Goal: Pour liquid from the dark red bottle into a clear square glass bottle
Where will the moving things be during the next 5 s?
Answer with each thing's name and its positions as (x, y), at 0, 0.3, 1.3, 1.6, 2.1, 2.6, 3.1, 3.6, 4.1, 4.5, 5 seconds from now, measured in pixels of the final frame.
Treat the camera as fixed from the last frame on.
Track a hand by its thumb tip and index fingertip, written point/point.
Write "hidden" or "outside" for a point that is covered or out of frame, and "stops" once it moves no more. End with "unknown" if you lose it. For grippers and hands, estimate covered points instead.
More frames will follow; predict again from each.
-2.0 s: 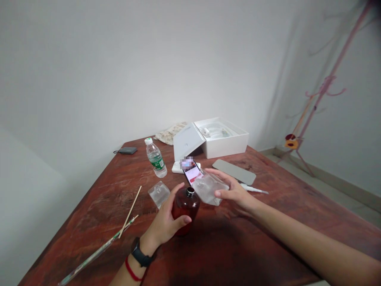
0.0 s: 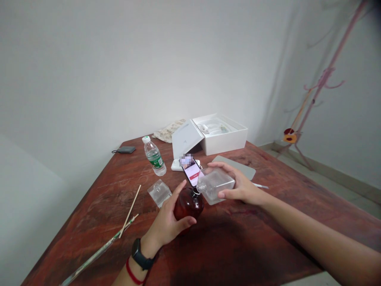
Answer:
left hand: (196, 221)/(186, 181) (197, 223)/(187, 182) (200, 232)/(191, 185) (202, 234)/(193, 186) (203, 236)/(194, 188) stops
right hand: (217, 197)/(208, 167) (216, 196)/(208, 164) (222, 200)/(212, 159) (223, 200)/(216, 158) (224, 201)/(217, 157) (223, 201)/(216, 158) (223, 201)/(217, 158) (222, 203)/(219, 166) stops

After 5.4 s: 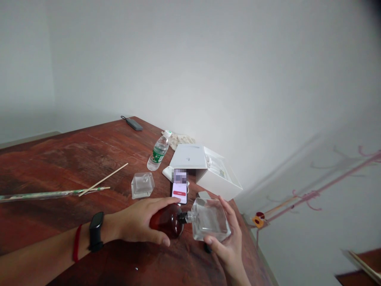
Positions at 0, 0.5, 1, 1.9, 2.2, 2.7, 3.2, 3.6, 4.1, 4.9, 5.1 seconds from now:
right hand: (205, 236)/(218, 197) (206, 235)/(219, 195) (206, 236)/(221, 195) (204, 235)/(219, 195) (204, 235)/(218, 196) (204, 235)/(217, 197) (205, 234)/(217, 196) (206, 233)/(224, 195) (206, 234)/(221, 206) stops

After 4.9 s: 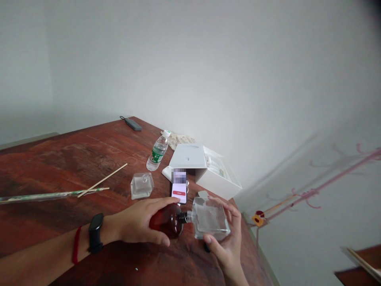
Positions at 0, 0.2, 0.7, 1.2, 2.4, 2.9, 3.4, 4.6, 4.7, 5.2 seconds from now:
dark red round bottle: (166, 221) (166, 221) (166, 221) (167, 221) (167, 222) (167, 222) (167, 221) (160, 214) (158, 213) (151, 209)
clear square glass bottle: (210, 218) (210, 219) (211, 219) (210, 218) (210, 217) (210, 216) (210, 215) (197, 214) (197, 216) (192, 217)
left hand: (171, 256)/(180, 203) (171, 254)/(179, 202) (171, 257)/(181, 204) (172, 256)/(181, 204) (172, 255)/(180, 202) (171, 254)/(180, 201) (172, 252)/(180, 202) (170, 239)/(177, 195) (169, 237)/(175, 195) (166, 228)/(165, 191)
right hand: (206, 234)/(220, 205) (206, 233)/(219, 204) (206, 234)/(219, 205) (205, 235)/(218, 203) (205, 236)/(218, 202) (207, 232)/(219, 198) (205, 233)/(217, 199) (192, 229)/(198, 197) (192, 231)/(196, 199) (187, 231)/(196, 194)

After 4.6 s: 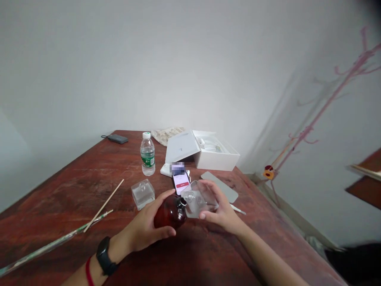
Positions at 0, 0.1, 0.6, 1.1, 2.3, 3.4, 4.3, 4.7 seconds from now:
dark red round bottle: (170, 213) (168, 212) (162, 211) (163, 209) (164, 212) stops
clear square glass bottle: (199, 200) (200, 202) (196, 205) (196, 201) (192, 205) stops
left hand: (177, 236)/(176, 191) (177, 234)/(175, 192) (174, 226)/(165, 191) (172, 217)/(163, 188) (168, 212)/(168, 192) (138, 183)/(140, 175) unknown
right hand: (198, 216)/(197, 184) (197, 218)/(195, 187) (194, 219)/(194, 182) (192, 214)/(190, 188) (192, 215)/(189, 189) (193, 214)/(189, 191) stops

